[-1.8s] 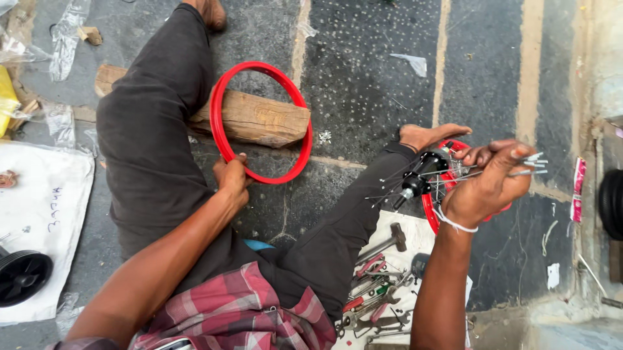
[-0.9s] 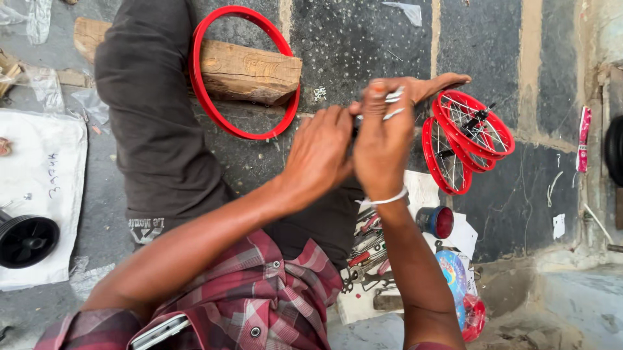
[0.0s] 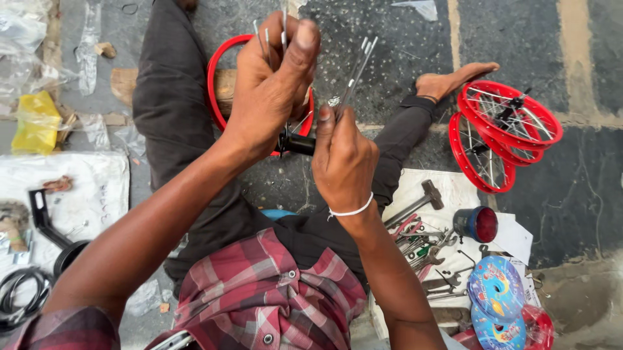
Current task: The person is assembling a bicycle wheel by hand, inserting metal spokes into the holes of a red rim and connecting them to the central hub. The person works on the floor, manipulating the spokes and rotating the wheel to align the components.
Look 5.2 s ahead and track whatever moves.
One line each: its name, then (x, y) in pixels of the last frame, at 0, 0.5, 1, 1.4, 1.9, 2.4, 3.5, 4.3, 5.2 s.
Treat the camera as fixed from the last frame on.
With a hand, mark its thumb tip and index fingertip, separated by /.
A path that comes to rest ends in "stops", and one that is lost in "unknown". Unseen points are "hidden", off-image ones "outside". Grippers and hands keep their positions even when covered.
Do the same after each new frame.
red wheel rim: (255, 93) (255, 93) (255, 93) (255, 93) (255, 93) (255, 93) (255, 93) (255, 93) (232, 30)
black hub with metal spokes: (296, 144) (291, 160) (305, 152) (304, 151) (299, 136) (297, 146) (296, 144) (325, 137) (329, 127)
left hand: (303, 31)/(306, 61) (302, 48)/(288, 105) (312, 60)/(305, 104) (311, 66)/(305, 107) (263, 55)/(276, 98) (285, 82)/(284, 119) (299, 36)/(292, 84) (218, 98)/(203, 104) (262, 94)/(237, 70)
right hand: (323, 114)/(327, 123) (315, 113)/(322, 127) (332, 121)/(332, 118) (330, 118)/(346, 86) (352, 150)/(348, 129) (317, 127)/(314, 116) (332, 109)/(321, 126) (374, 103)/(359, 114) (382, 93)/(368, 101)

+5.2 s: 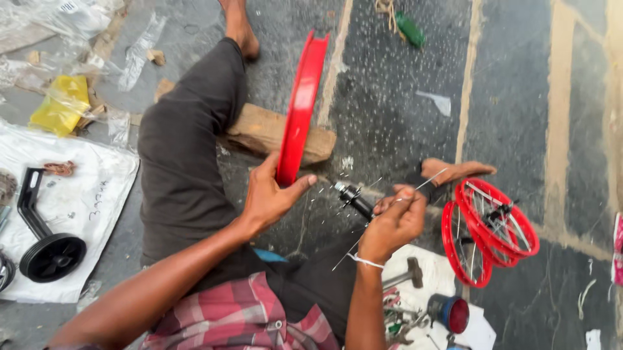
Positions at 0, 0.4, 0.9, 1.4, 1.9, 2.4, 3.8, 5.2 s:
red wheel rim: (303, 109) (289, 96) (273, 143) (274, 143) (282, 139) (282, 142) (279, 159) (274, 168)
black hub with metal spokes: (358, 203) (347, 201) (316, 186) hidden hidden hidden hidden (265, 149)
left hand: (316, 166)/(298, 140) (319, 144)/(299, 123) (308, 158)/(284, 126) (306, 165)/(293, 128) (304, 170)/(290, 131) (302, 181)/(287, 139) (295, 177)/(280, 130) (301, 195)/(295, 191)
right hand: (410, 189)/(396, 191) (386, 183)/(374, 185) (347, 158)/(338, 160) (301, 131)/(292, 141) (296, 134)/(286, 140) (292, 136)/(284, 139) (288, 146)/(284, 132) (359, 119)/(356, 114)

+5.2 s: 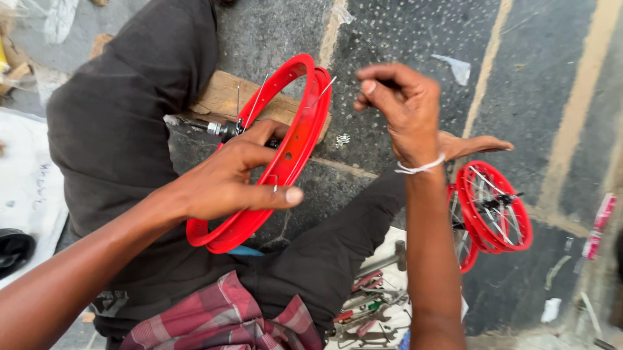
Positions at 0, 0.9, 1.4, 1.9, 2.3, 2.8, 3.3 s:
red wheel rim: (261, 154) (249, 161) (251, 159) (249, 156) (252, 156) stops
black hub with metal spokes: (248, 136) (240, 145) stops
left hand: (293, 203)/(285, 190) (300, 204)/(295, 191) stops
right hand: (371, 93)/(368, 86) (341, 86)/(337, 70) (317, 76)/(342, 83) (332, 79)/(347, 84) (324, 73)/(346, 84) (315, 70)/(352, 82) (317, 74)/(334, 77)

